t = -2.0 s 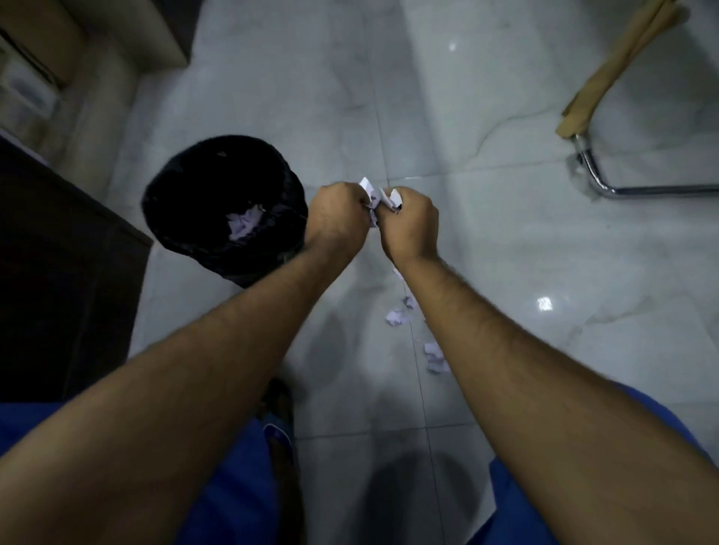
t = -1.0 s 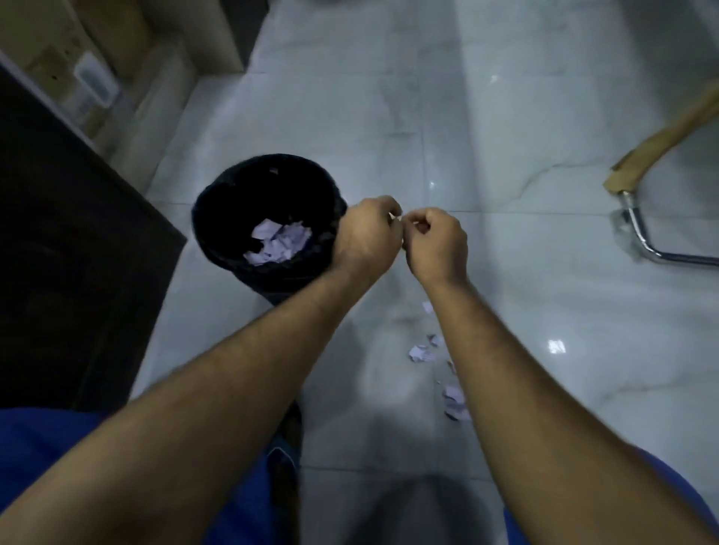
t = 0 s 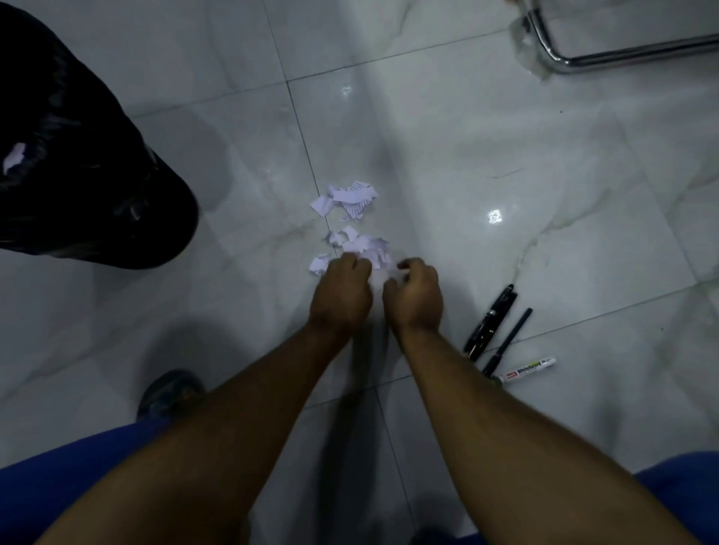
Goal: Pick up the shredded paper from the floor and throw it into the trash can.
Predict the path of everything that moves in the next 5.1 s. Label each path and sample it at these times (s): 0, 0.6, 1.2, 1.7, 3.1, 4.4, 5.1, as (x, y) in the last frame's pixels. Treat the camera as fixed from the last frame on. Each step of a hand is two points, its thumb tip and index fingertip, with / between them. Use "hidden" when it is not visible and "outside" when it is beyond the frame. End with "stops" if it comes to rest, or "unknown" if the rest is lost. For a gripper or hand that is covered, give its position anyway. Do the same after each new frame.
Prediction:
pile of white paper shreds: (354, 230) (351, 218) (355, 206) (361, 229) (155, 48) (5, 157) (5, 157)
small white paper scraps: hidden hidden hidden hidden (345, 255) (345, 255) (367, 261)
left hand: (359, 293)/(361, 287) (332, 293)/(328, 279) (357, 222)/(341, 189) (349, 266)/(330, 200) outside/(136, 62) (334, 240)/(332, 215) (358, 259)/(360, 259)
right hand: (391, 284)/(400, 270) (380, 284)/(391, 263) (347, 224)/(366, 178) (367, 259)/(387, 208) (151, 68)/(174, 90) (354, 222)/(355, 211) (369, 262)/(367, 252)

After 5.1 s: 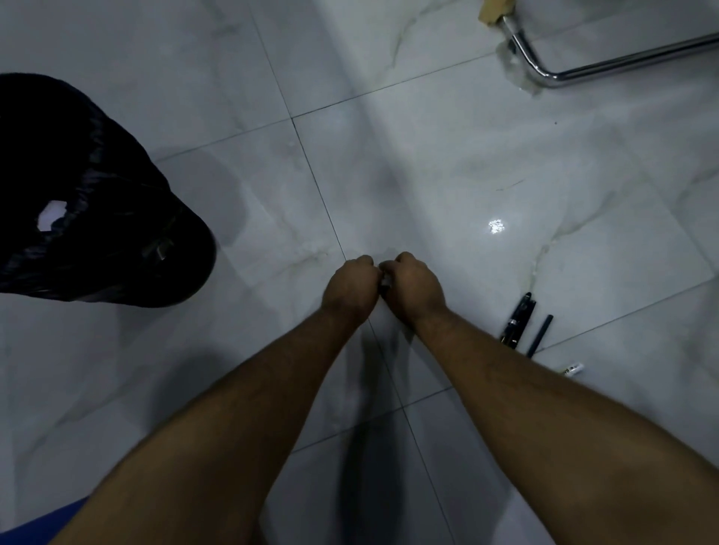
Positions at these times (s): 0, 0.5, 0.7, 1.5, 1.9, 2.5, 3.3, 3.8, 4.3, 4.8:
small white paper scraps: (384, 281) (374, 280) (369, 278) (381, 282) (400, 282) (406, 289) (381, 292) (368, 254) outside outside
left hand: (375, 279)/(376, 279) (374, 283)/(367, 280) (363, 279)/(359, 277) (376, 282)/(383, 289) (360, 296)/(362, 275) (374, 291)/(379, 296) (382, 290)/(375, 288) (331, 264)/(335, 259) (0, 189)/(0, 186) (5, 248)/outside
right hand: (386, 281)/(382, 272) (365, 287)/(377, 274) (364, 285)/(375, 272) (376, 279)/(380, 280) (401, 280)/(406, 285) (402, 284)/(402, 301) (378, 291)/(378, 295) (364, 262)/(362, 264) (30, 149)/(37, 170) (37, 187)/(54, 203)

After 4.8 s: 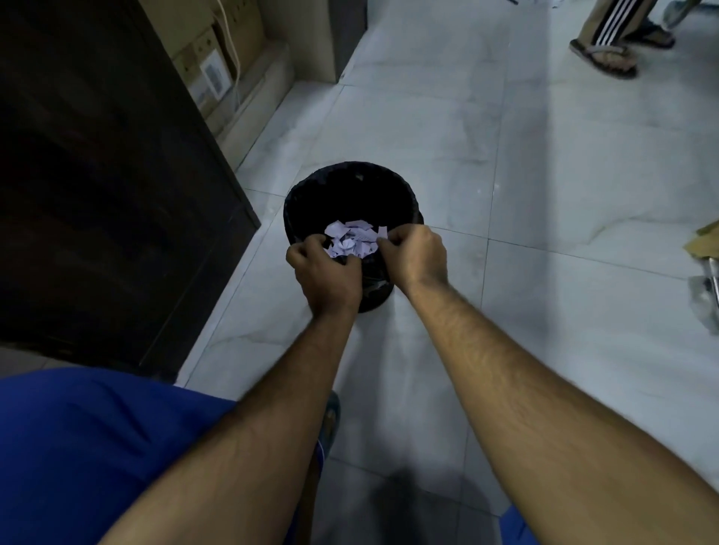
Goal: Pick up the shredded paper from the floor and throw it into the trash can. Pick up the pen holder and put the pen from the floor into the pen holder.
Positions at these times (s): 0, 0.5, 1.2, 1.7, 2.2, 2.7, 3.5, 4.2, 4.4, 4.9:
pile of white paper shreds: (352, 238) (347, 241) (286, 234) (277, 242) stops
black lined trash can: (353, 228) (355, 229) (289, 223) (270, 228) stops
left hand: (351, 257)/(328, 245) (345, 255)/(321, 260) (274, 251)/(272, 252) (233, 227)/(206, 221) outside unknown
right hand: (385, 241)/(397, 257) (377, 249)/(375, 255) (303, 254)/(302, 261) (291, 206)/(291, 204) outside unknown

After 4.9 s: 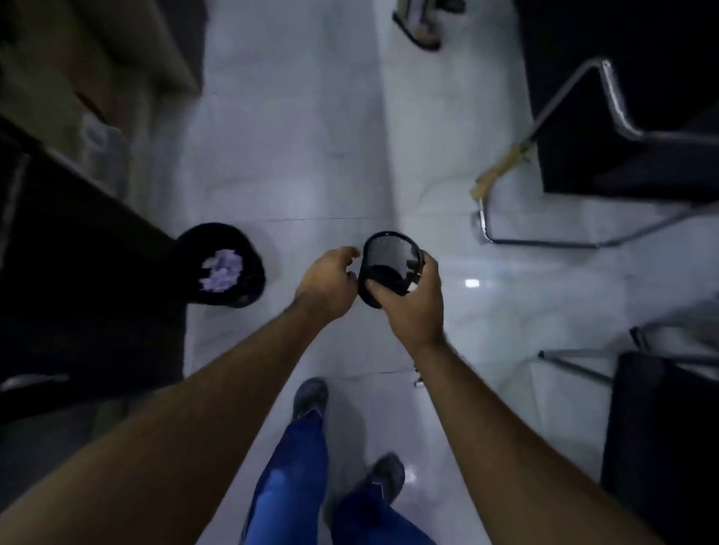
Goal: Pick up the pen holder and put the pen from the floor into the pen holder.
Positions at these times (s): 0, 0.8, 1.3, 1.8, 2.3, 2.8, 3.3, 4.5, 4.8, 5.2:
black mesh pen holder: (389, 267) (459, 337) (459, 342) (440, 333) (446, 335) (462, 354) (447, 339) (442, 331) (450, 338) (462, 351)
black click pen: hidden (427, 358) (431, 336) (442, 303) (443, 318) (468, 346) (451, 331) (446, 323) (456, 330) (468, 344)
black pen with gold clip: hidden (427, 364) (427, 364) (427, 364) (427, 364) (432, 362) (428, 326) (438, 323) (447, 330) (460, 344)
left hand: (347, 274)/(353, 253) (432, 347)/(428, 344) (432, 342)/(424, 340) (444, 302)/(447, 287) (446, 317)/(450, 311) (437, 359)/(432, 357) (426, 325)/(425, 326) (436, 323)/(435, 318) (432, 332)/(432, 332) (440, 367)/(433, 364)
right hand: (369, 282)/(410, 250) (450, 334)/(473, 334) (451, 338)/(472, 341) (433, 332)/(456, 327) (435, 333)/(459, 330) (451, 355)/(475, 352) (438, 342)/(461, 337) (431, 334)/(453, 328) (440, 341)/(462, 337) (452, 355)/(475, 353)

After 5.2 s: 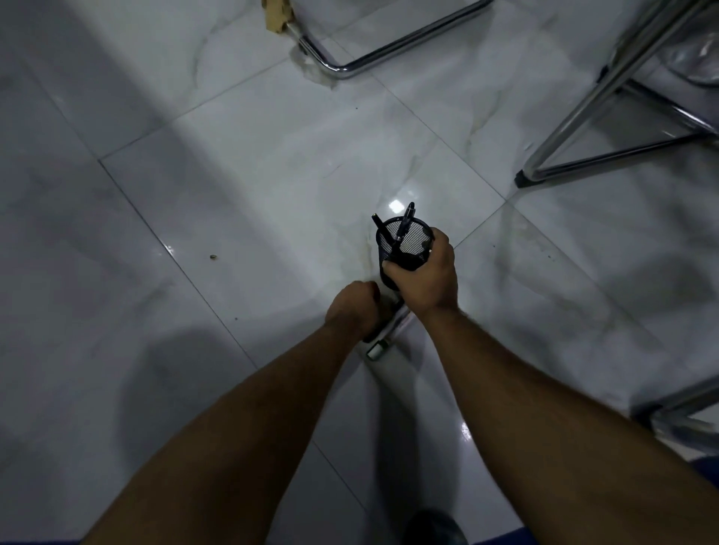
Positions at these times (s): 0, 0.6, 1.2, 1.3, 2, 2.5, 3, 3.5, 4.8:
black mesh pen holder: (404, 249) (375, 247) (340, 255) (338, 254) (335, 251) stops
black click pen: (403, 228) (375, 227) (340, 235) stops
black pen with gold clip: (385, 233) (352, 236) (312, 245) (309, 247) (299, 243) (251, 251) (231, 269) (230, 276) (260, 273)
slim black pen: (384, 320) (372, 305) (292, 279) (290, 280) (278, 295) (269, 307) stops
tiny gold pen end piece: (213, 257) (213, 257) (213, 257) (213, 257) (213, 257) (213, 257) (213, 257) (217, 262) (256, 251)
left hand: (387, 302)/(376, 304) (383, 317)/(366, 307) (290, 297)/(287, 288) (295, 290)/(286, 283) (304, 233)/(306, 233) (248, 235)/(253, 231) (220, 261)/(204, 258) (221, 265)/(220, 263) (253, 256)/(260, 253)
right hand: (387, 263)/(422, 231) (358, 265)/(392, 231) (319, 272)/(354, 238) (316, 272)/(351, 238) (327, 261)/(363, 224) (267, 245)/(268, 238) (258, 269)/(260, 263) (260, 279)/(257, 273) (278, 277)/(276, 266)

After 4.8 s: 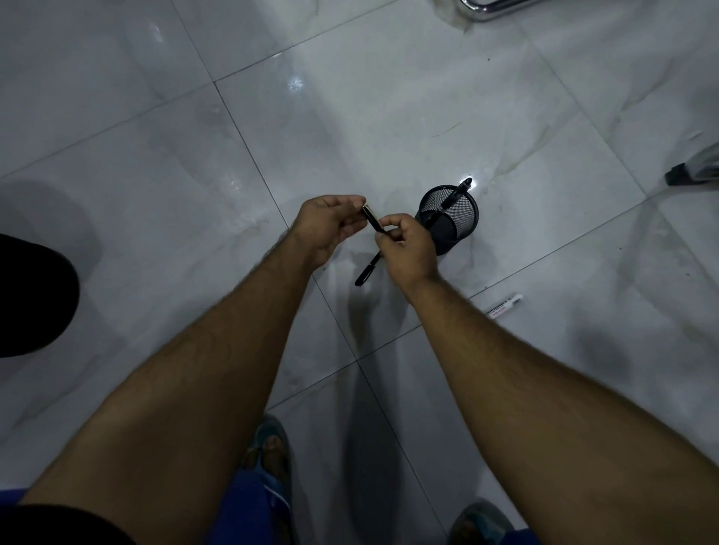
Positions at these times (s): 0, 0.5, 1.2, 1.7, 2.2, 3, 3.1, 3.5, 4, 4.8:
black pen with gold clip: (379, 227) (380, 230) (375, 251) (375, 250) (368, 242) (377, 241) (378, 242) (380, 243) (377, 236) (393, 221)
left hand: (358, 208)/(364, 205) (361, 208)/(363, 208) (364, 208)/(366, 209) (351, 209)/(353, 210) (357, 212)/(365, 206) (363, 207)/(374, 202) (363, 207)/(374, 201) (360, 206)/(362, 202) (361, 203)/(363, 204) (387, 189)/(390, 176)
right hand: (378, 235)/(378, 223) (378, 237)/(381, 225) (375, 236)/(369, 234) (370, 233)/(361, 235) (369, 232)/(362, 222) (371, 239)/(369, 224) (373, 238)/(370, 222) (375, 238)/(373, 222) (377, 239)/(373, 223) (394, 209)/(387, 198)

